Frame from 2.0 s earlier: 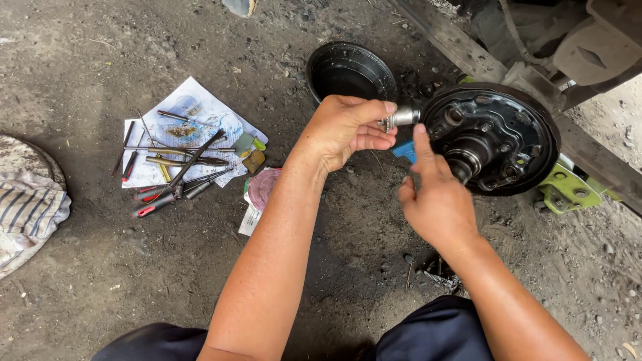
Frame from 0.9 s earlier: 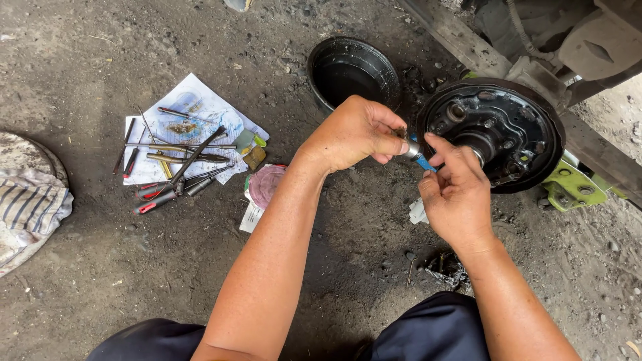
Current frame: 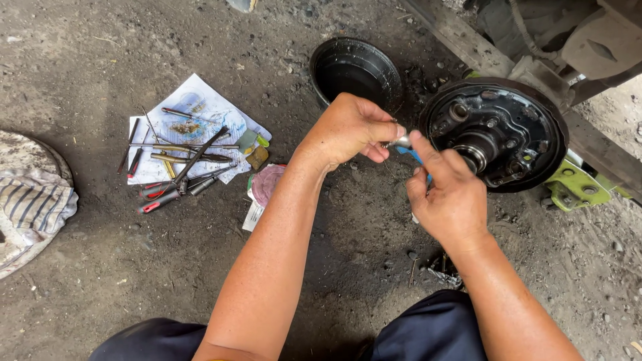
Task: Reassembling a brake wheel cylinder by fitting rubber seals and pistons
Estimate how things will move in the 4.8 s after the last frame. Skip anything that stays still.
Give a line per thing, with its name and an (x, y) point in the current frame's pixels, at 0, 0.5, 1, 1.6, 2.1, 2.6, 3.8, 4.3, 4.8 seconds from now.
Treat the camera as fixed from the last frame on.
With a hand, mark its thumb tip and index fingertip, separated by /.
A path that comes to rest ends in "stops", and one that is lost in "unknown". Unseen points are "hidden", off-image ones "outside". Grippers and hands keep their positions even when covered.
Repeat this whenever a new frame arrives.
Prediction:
silver piston with toothed adjuster: (400, 139) (395, 133) (371, 118) (307, 110) (263, 165) (249, 149) (272, 137) (265, 137) (266, 134)
pink rag on red container: (268, 185) (268, 185) (268, 185) (268, 185) hidden hidden hidden (295, 216) (282, 239)
left hand: (401, 128)/(395, 129) (392, 120)/(387, 122) (361, 106)/(361, 115) (301, 101)/(297, 107) (267, 170)/(253, 157) (252, 165)/(237, 158) (276, 150)/(259, 140) stops
right hand: (417, 173)/(415, 132) (418, 170)/(416, 134) (364, 208)/(354, 178) (341, 193)/(346, 188) (272, 202)/(277, 188) (283, 200)/(287, 193) (291, 198)/(296, 195) (282, 230)/(287, 217) (281, 226)/(298, 205)

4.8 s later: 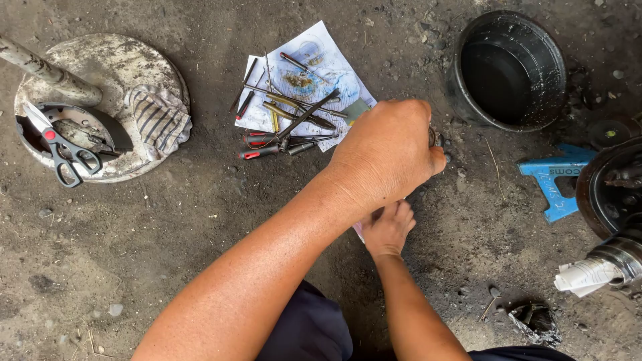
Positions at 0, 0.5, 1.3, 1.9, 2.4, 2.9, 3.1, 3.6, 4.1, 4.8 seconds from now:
silver piston with toothed adjuster: (434, 138) (390, 125) (411, 111) (524, 88) (605, 129) (627, 122) (621, 136) (621, 194) (635, 200) outside
black rubber seal ring: hidden hidden (437, 131) (557, 181) (613, 213) (602, 205) (586, 204) (576, 241) (581, 249) (431, 192)
pink rag on red container: (364, 227) (380, 215) stops
left hand: (440, 157)/(415, 142) (396, 143)/(370, 127) (419, 127)/(396, 112) (500, 88)/(497, 85) (574, 130)/(578, 120) (590, 126)/(598, 118) (585, 138)/(589, 130) (595, 176)/(596, 179) (618, 185)/(607, 184) (418, 140)/(418, 134)
right hand: (366, 213)/(390, 197) (373, 154)/(387, 146) (459, 139)/(449, 129) (520, 203)/(543, 191) (545, 218)/(616, 186) (540, 217)/(602, 160) (558, 207)/(613, 153) (603, 208)/(617, 178) (623, 212)/(627, 190) outside

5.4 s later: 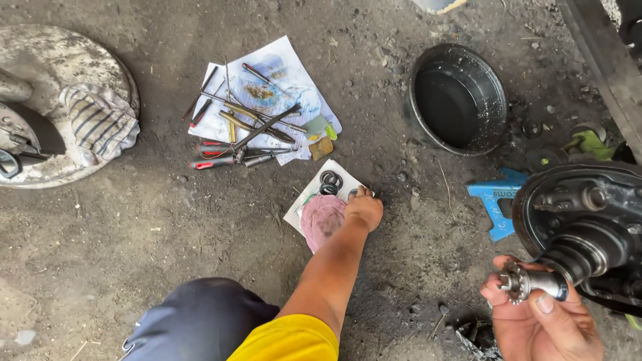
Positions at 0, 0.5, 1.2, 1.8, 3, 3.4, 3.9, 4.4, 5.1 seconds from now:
silver piston with toothed adjuster: (534, 284) (530, 273) (518, 262) (520, 265) (525, 273) (522, 259) (610, 296) outside outside
black rubber seal ring: (331, 179) (331, 179) hidden hidden (352, 179) (442, 173) (561, 252) (618, 283) (619, 291)
left hand: (376, 206)/(373, 201) (373, 201)/(368, 193) (339, 165)/(335, 167) (342, 178)/(342, 173) (354, 170)/(350, 172) (426, 168)/(434, 167) (550, 267)/(540, 254) (606, 302)/outside (613, 293)/outside
right hand: (540, 293)/(532, 267) (538, 283)/(527, 264) (524, 273)/(515, 258) (526, 276)/(515, 259) (528, 284)/(521, 266) (514, 267)/(526, 251) (600, 301)/(620, 289) (634, 321)/outside (620, 323)/outside

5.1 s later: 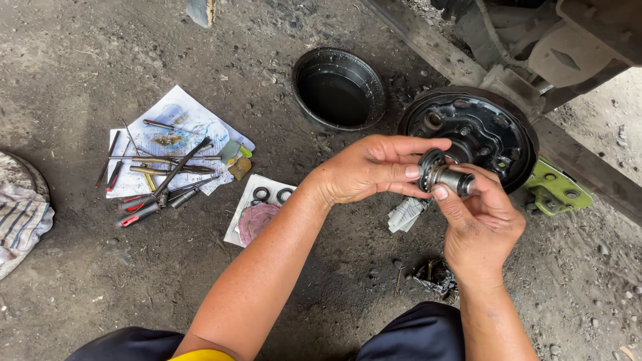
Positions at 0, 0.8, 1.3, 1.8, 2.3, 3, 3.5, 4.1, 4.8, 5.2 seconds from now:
black rubber seal ring: (430, 168) (425, 165) (423, 172) (432, 173) (435, 171) (434, 171) (432, 171) (423, 167) (418, 161) (428, 170)
left hand: (418, 169)/(445, 143) (423, 168)/(437, 145) (418, 172)/(437, 149) (418, 177)/(438, 147) (425, 171)/(440, 146) (427, 170)/(441, 149) (423, 170)/(442, 141) (424, 155)/(433, 144) (419, 152)/(427, 138) (425, 155)/(434, 144)
right hand: (438, 190)/(453, 173) (433, 186)/(447, 169) (434, 188)/(445, 168) (448, 182)/(450, 167) (450, 182)/(451, 170) (445, 182)/(452, 166) (448, 181)/(453, 166) (441, 182)/(452, 166) (452, 180)/(448, 167) (446, 180)/(454, 163)

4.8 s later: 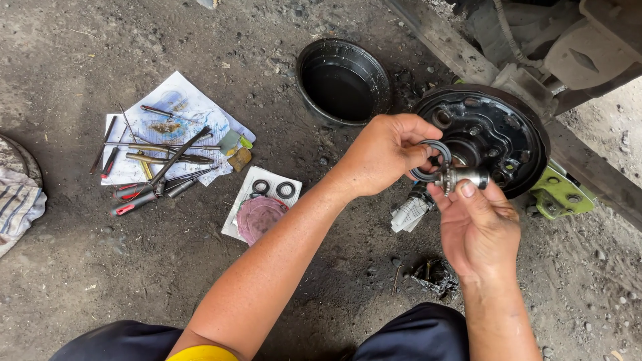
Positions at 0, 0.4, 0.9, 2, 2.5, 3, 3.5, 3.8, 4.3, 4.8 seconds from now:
silver piston with toothed adjuster: (464, 179) (466, 176) (460, 176) (487, 174) (454, 183) (455, 181) (455, 181) (458, 179) (471, 174) (472, 171)
black rubber seal ring: (429, 160) (440, 170) (438, 173) (430, 171) (433, 171) (427, 172) (429, 177) (434, 177) (445, 171) (449, 168)
left hand: (431, 150)/(440, 137) (438, 154)/(447, 143) (434, 147)/(447, 140) (427, 159)/(413, 170) (429, 150)/(431, 168) (424, 148)/(427, 167) (427, 154)/(423, 173) (430, 156)/(432, 176) (434, 175)/(440, 158) (442, 171)/(458, 146)
right hand: (465, 182)/(461, 168) (459, 181)/(467, 164) (448, 181)/(462, 163) (479, 178)/(488, 165) (439, 193)/(460, 172) (438, 191)/(459, 171) (439, 190)/(459, 171) (443, 185)/(458, 172) (460, 179)/(468, 166) (460, 178)/(468, 164)

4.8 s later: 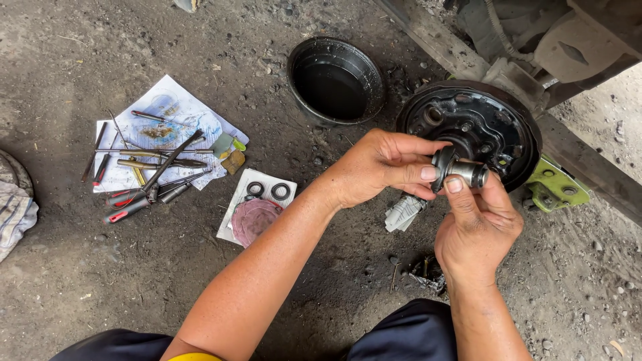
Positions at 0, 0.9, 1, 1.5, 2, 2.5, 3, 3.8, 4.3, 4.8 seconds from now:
silver piston with toothed adjuster: (464, 171) (460, 175) (461, 175) (488, 174) (479, 173) (479, 173) (484, 178) (478, 172) (483, 174) (478, 172)
black rubber seal ring: (441, 168) (440, 170) (441, 169) (471, 168) (488, 169) (487, 170) (487, 179) (453, 153) (442, 152) (434, 151)
left hand: (434, 172)/(450, 146) (433, 170)/(451, 148) (436, 167)/(453, 151) (484, 190)/(475, 147) (513, 210)/(482, 137) (509, 206)/(491, 143) (497, 215)/(506, 149) (441, 166)/(460, 131) (427, 156)/(438, 145) (430, 146)/(433, 147)
right hand: (452, 179)/(460, 164) (447, 182)/(456, 167) (447, 182)/(456, 167) (492, 186)/(474, 169) (505, 186)/(477, 163) (507, 189)/(476, 168) (510, 181)/(486, 161) (472, 177)/(477, 167) (472, 179)/(483, 166) (472, 176)/(479, 163)

